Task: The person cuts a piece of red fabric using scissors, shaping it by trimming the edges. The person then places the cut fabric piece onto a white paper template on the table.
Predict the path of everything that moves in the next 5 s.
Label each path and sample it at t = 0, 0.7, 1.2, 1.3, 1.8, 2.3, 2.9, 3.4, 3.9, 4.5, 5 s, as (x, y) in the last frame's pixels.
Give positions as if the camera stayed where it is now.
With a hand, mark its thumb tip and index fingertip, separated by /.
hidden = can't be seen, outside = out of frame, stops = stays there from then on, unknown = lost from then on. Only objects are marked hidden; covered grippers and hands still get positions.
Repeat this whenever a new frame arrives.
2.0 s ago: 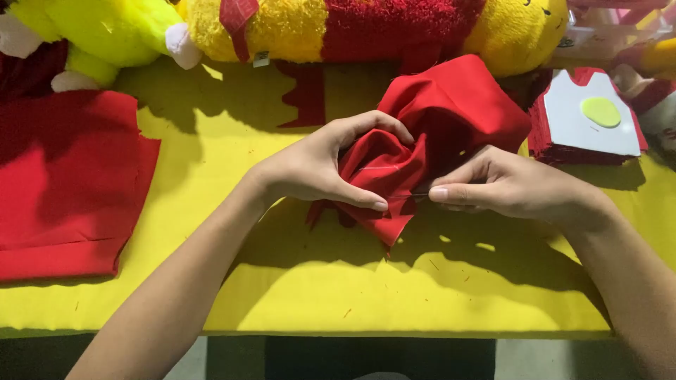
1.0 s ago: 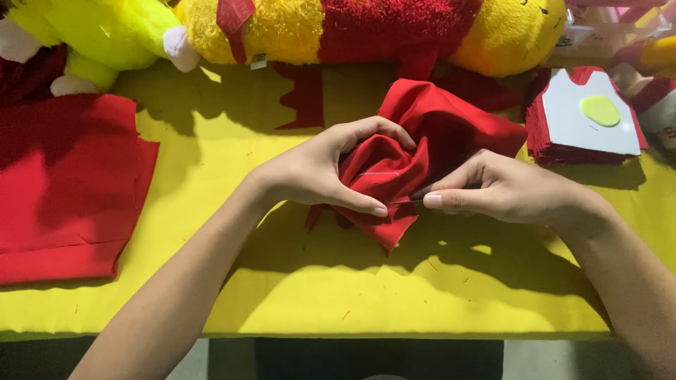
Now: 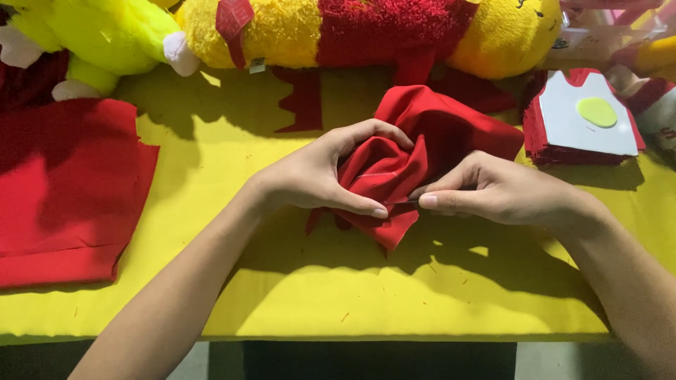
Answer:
red fabric piece with chalk outline: (421, 151) (421, 145) (421, 141) (422, 139) (416, 119) (414, 108) (413, 106) (415, 104) (413, 102) (410, 104) (404, 101)
black thread snips: (413, 201) (411, 193) (410, 191) (411, 188) (412, 167) (412, 155) (414, 152) (415, 147) (417, 142) (417, 139) (415, 135)
left hand: (387, 216)/(408, 149) (391, 209)/(407, 136) (390, 202)/(403, 128) (393, 200)/(403, 126) (397, 178)/(387, 97) (405, 166)/(380, 89) (409, 165)/(378, 88) (402, 152)/(382, 90) (403, 147)/(376, 87) (397, 138)/(376, 88) (399, 137)/(369, 90)
right hand: (419, 202)/(470, 217) (417, 194)/(469, 210) (416, 191)/(457, 218) (416, 190)/(454, 215) (420, 175)/(397, 179) (423, 159)/(406, 183) (422, 158)/(399, 176) (423, 151)/(430, 188) (427, 146)/(422, 179) (426, 146)/(410, 173) (424, 141)/(395, 157)

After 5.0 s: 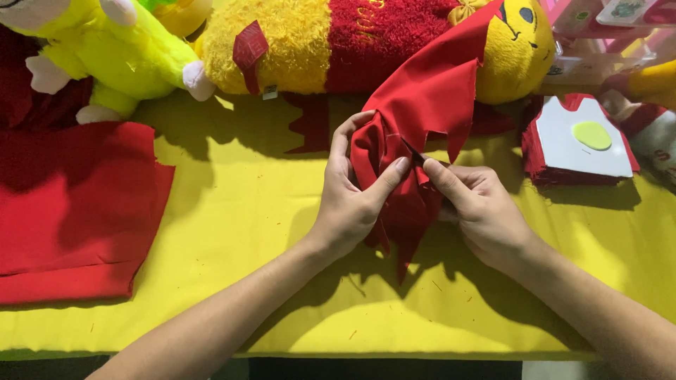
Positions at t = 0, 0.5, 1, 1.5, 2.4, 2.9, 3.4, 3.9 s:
black thread snips: (419, 158) (416, 160) (418, 159) (420, 158) (420, 158) (422, 157) (463, 145) (422, 162)
left hand: (405, 162)/(376, 117) (407, 162)/(373, 120) (411, 165)/(374, 123) (405, 161)/(378, 126) (412, 165)/(380, 129) (412, 166)/(381, 128) (382, 151)/(375, 112) (391, 164)/(388, 114)
right hand: (428, 164)/(401, 178) (426, 169)/(397, 181) (426, 168)/(401, 186) (428, 166)/(424, 201) (428, 165)/(433, 203) (430, 164)/(409, 174) (492, 157)/(464, 139) (438, 162)/(415, 157)

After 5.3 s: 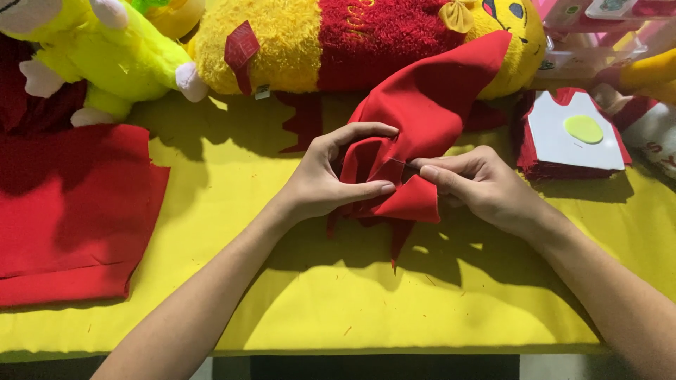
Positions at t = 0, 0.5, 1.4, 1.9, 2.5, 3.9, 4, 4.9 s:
red fabric piece with chalk outline: (410, 137) (410, 135) (412, 137) (411, 136) (413, 137) (401, 133) (398, 132) (393, 130)
black thread snips: (414, 167) (413, 166) (412, 167) (413, 166) (411, 168) hidden hidden (489, 101)
left hand: (393, 189)/(394, 127) (392, 190)/(394, 129) (394, 191)/(396, 130) (390, 188)/(392, 128) (393, 194)/(397, 132) (385, 160)/(374, 97) (385, 163)/(375, 99) (377, 152)/(360, 95)
right hand: (425, 176)/(403, 163) (427, 173)/(405, 163) (422, 174)/(399, 163) (418, 170)/(397, 158) (418, 172)/(398, 159) (432, 150)/(423, 156) (435, 148)/(425, 160) (485, 105)/(462, 97)

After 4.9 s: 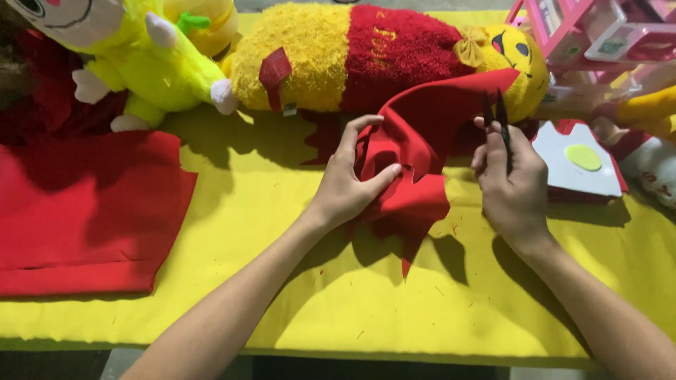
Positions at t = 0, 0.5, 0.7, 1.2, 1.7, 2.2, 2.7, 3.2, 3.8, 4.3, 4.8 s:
red fabric piece with chalk outline: (412, 150) (418, 155) (418, 158) (431, 177) (420, 189) (427, 167) (414, 163) (418, 165) (421, 150) (418, 153) (422, 170)
black thread snips: (501, 129) (466, 166) (473, 163) (472, 196) (470, 167) (491, 147) (490, 146) (469, 149) (475, 170) (464, 169) (463, 152)
left hand: (397, 169)/(384, 117) (414, 210)/(402, 119) (411, 216)/(395, 116) (403, 173)/(405, 109) (406, 180)/(405, 136) (382, 185)/(369, 98) (367, 145)/(348, 89) (388, 180)/(367, 106) (395, 168)/(390, 143) (412, 177)/(398, 152) (388, 156)/(418, 148)
right hand: (497, 132)/(476, 123) (425, 184)/(445, 188) (426, 187)/(456, 188) (419, 220)/(453, 224) (420, 172)/(426, 160) (460, 137)/(471, 160) (457, 136)/(471, 159) (438, 151)/(456, 167) (443, 162)/(469, 173) (437, 159)/(439, 186) (443, 157)/(421, 155)

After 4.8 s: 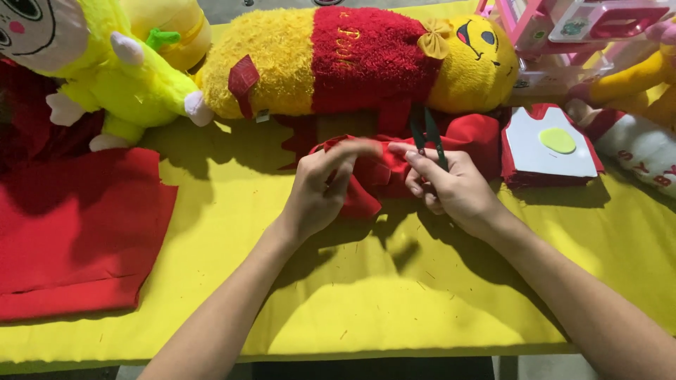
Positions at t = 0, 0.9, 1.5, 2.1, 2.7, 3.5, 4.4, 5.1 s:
red fabric piece with chalk outline: (391, 167) (399, 153) (399, 146) (403, 146) (402, 153) stops
black thread snips: (431, 146) (404, 172) (415, 172) (416, 175) (416, 180) (413, 186) stops
left hand: (355, 155)/(382, 145) (374, 172)/(366, 136) (390, 170)/(384, 129) (391, 175)/(385, 130) (389, 181)/(382, 135) stops
right hand: (411, 152)/(392, 152) (408, 165)/(429, 205) (421, 164)/(429, 203) (423, 172)/(432, 206) (427, 181)/(436, 212) (426, 188)/(407, 203) (427, 189)/(405, 196) (427, 189)/(403, 189)

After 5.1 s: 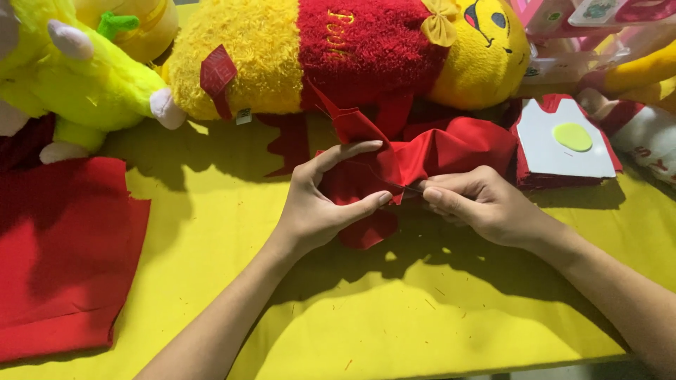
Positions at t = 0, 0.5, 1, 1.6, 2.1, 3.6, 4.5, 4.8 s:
left hand: (391, 196)/(381, 141) (390, 195)/(380, 139) (392, 196)/(382, 140) (391, 195)/(383, 142) (397, 197)/(383, 142) (395, 195)/(390, 139) (401, 193)/(392, 137) (405, 193)/(392, 138)
right hand: (432, 193)/(405, 193) (431, 193)/(407, 202) (432, 192)/(409, 202) (427, 191)/(411, 208) (430, 192)/(407, 196) (431, 191)/(405, 178) (425, 190)/(401, 174) (425, 189)/(399, 178)

